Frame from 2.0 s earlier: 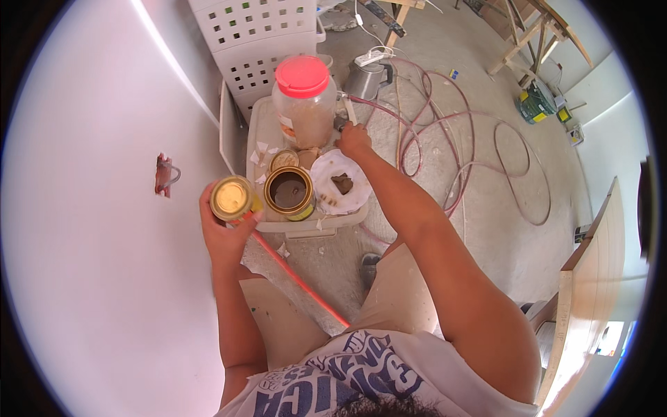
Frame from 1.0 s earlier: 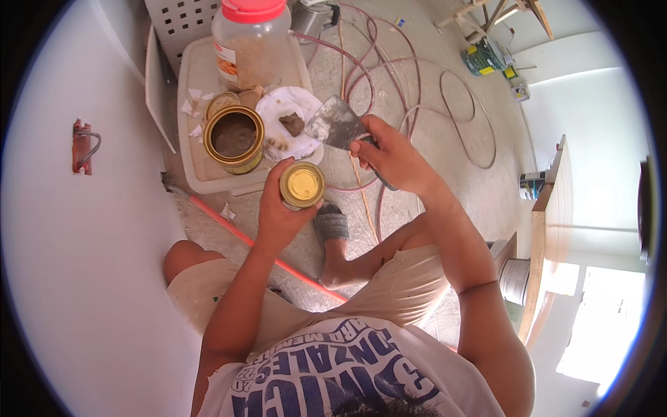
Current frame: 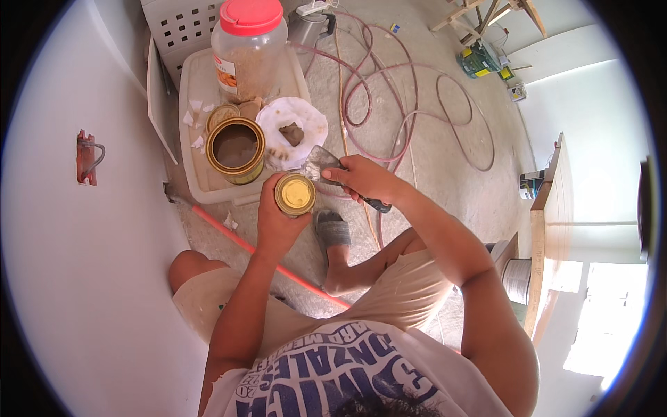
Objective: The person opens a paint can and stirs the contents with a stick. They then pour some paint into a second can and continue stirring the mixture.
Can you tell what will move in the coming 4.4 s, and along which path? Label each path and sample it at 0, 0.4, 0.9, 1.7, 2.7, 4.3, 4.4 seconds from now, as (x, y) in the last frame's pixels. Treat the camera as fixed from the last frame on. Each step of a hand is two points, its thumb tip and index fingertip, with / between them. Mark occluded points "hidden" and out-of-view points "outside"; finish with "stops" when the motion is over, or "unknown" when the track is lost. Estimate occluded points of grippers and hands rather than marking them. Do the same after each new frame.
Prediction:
small tin can of dark tint: (294, 196) (302, 196) (294, 194) (298, 191) (320, 196) (171, 174) (171, 174)
small gold can lid: (295, 193) (304, 193) (295, 191) (299, 188) (312, 139) (295, 165) (295, 165)
putty knife with black and orange handle: (340, 175) (351, 137) (290, 89) stops
wooden stirring stick: hidden hidden (293, 65) (304, 169) (319, 127) hidden hidden
left hand: (308, 209)/(285, 174) (319, 210)/(293, 174) (311, 209)/(283, 175) (315, 202)/(284, 174) (328, 211)/(307, 179) (195, 173)/(151, 166) unknown
right hand: (322, 172)/(341, 187) (333, 128)/(339, 135) (300, 91)/(306, 88) (307, 171)/(312, 167) (328, 131)/(334, 127) (274, 137)/(270, 142) (275, 139)/(271, 142)

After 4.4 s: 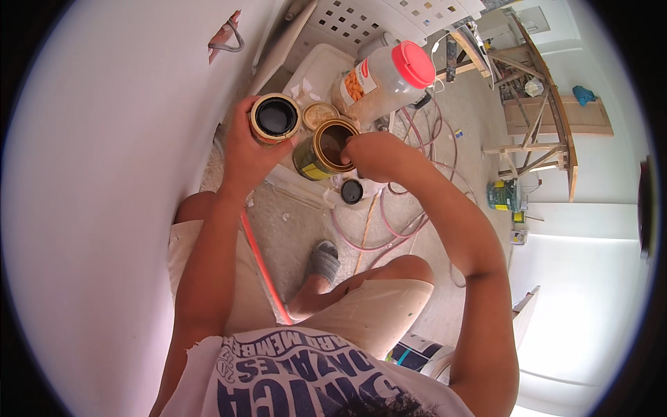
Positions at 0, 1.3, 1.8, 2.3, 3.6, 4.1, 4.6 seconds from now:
small tin can of dark tint: (275, 120) (279, 120) (277, 120) (278, 121) (281, 129) (281, 141) (281, 145)
right hand: (361, 163)/(354, 163) (331, 141)/(334, 137) (339, 136)/(340, 135) (344, 141)/(346, 140) (341, 142)/(343, 145) (341, 137)/(344, 138) (341, 145)/(343, 145)

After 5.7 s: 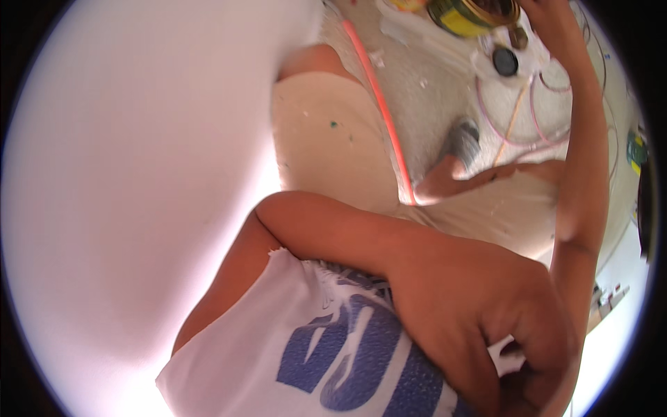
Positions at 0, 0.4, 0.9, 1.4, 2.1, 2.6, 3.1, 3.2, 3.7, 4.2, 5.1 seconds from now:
small tin can of dark tint: (406, 3) (406, 3) (406, 3) outside outside outside outside outside outside outside outside
wooden stirring stick: outside outside (478, 2) outside outside (478, 4) outside (473, 0) (483, 2) stops
left hand: (472, 412)/(490, 399) (461, 231)/(443, 216) outside (408, 19)/outside outside outside outside outside outside outside (416, 15)/outside

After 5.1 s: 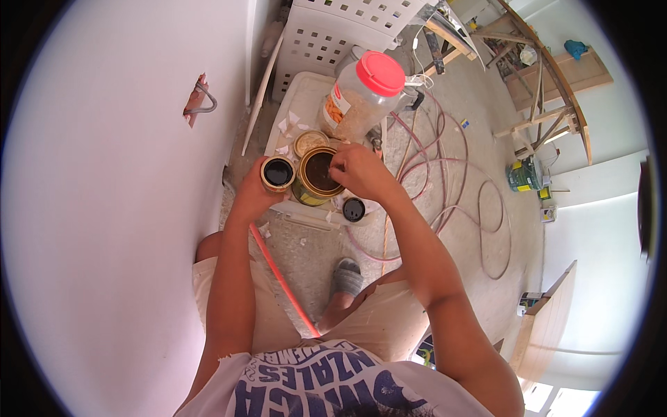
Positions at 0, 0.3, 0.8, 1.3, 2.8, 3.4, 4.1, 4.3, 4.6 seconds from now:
wooden stirring stick: (330, 174) (329, 170) (327, 161) (322, 165) (325, 160) (325, 160) (330, 172) (333, 161) (331, 162)
large stained gold can lid: (311, 143) (311, 143) (307, 141) (299, 133) (270, 126) (275, 127) (284, 128) stops
left hand: (288, 195)/(275, 160) (260, 180)/(257, 148) (312, 128)/(311, 129) (305, 121)/(299, 121) (238, 133)/(251, 127) (244, 131)/(254, 130) (252, 135)/(258, 133) stops

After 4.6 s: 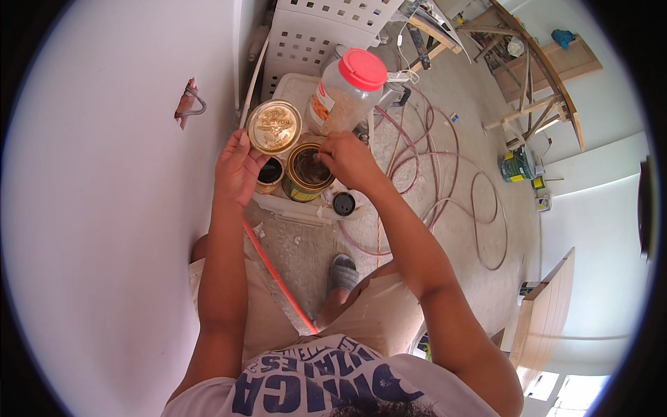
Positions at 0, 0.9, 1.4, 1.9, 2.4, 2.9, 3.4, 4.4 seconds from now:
wooden stirring stick: (318, 157) (315, 171) (319, 165) (316, 156) (310, 157) (307, 163) (319, 159) (314, 155)

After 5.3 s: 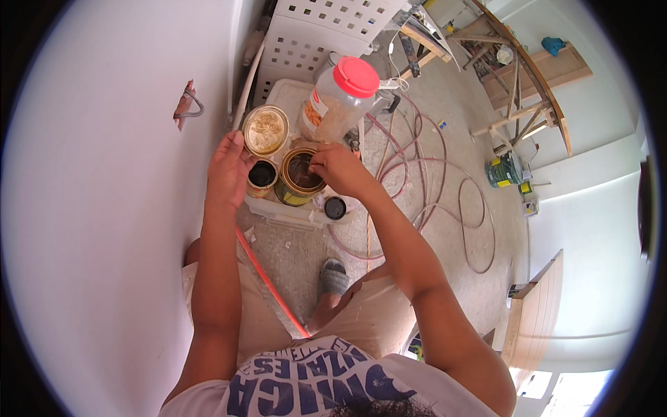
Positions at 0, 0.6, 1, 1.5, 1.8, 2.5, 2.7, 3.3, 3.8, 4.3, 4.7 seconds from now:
wooden stirring stick: (312, 172) (322, 157) (317, 157) (304, 178) (320, 158) (306, 171) (308, 159) (308, 157) (308, 173) (306, 160) (316, 157)
right hand: (312, 171)/(315, 169) (338, 143)/(338, 147) (330, 150)/(329, 149) (307, 173)/(308, 173) (333, 144)/(331, 149) (307, 169)/(308, 166) (314, 155)/(314, 158) (310, 158)/(312, 158) (312, 167)/(313, 168) (309, 161)/(311, 160) (325, 155)/(326, 153)

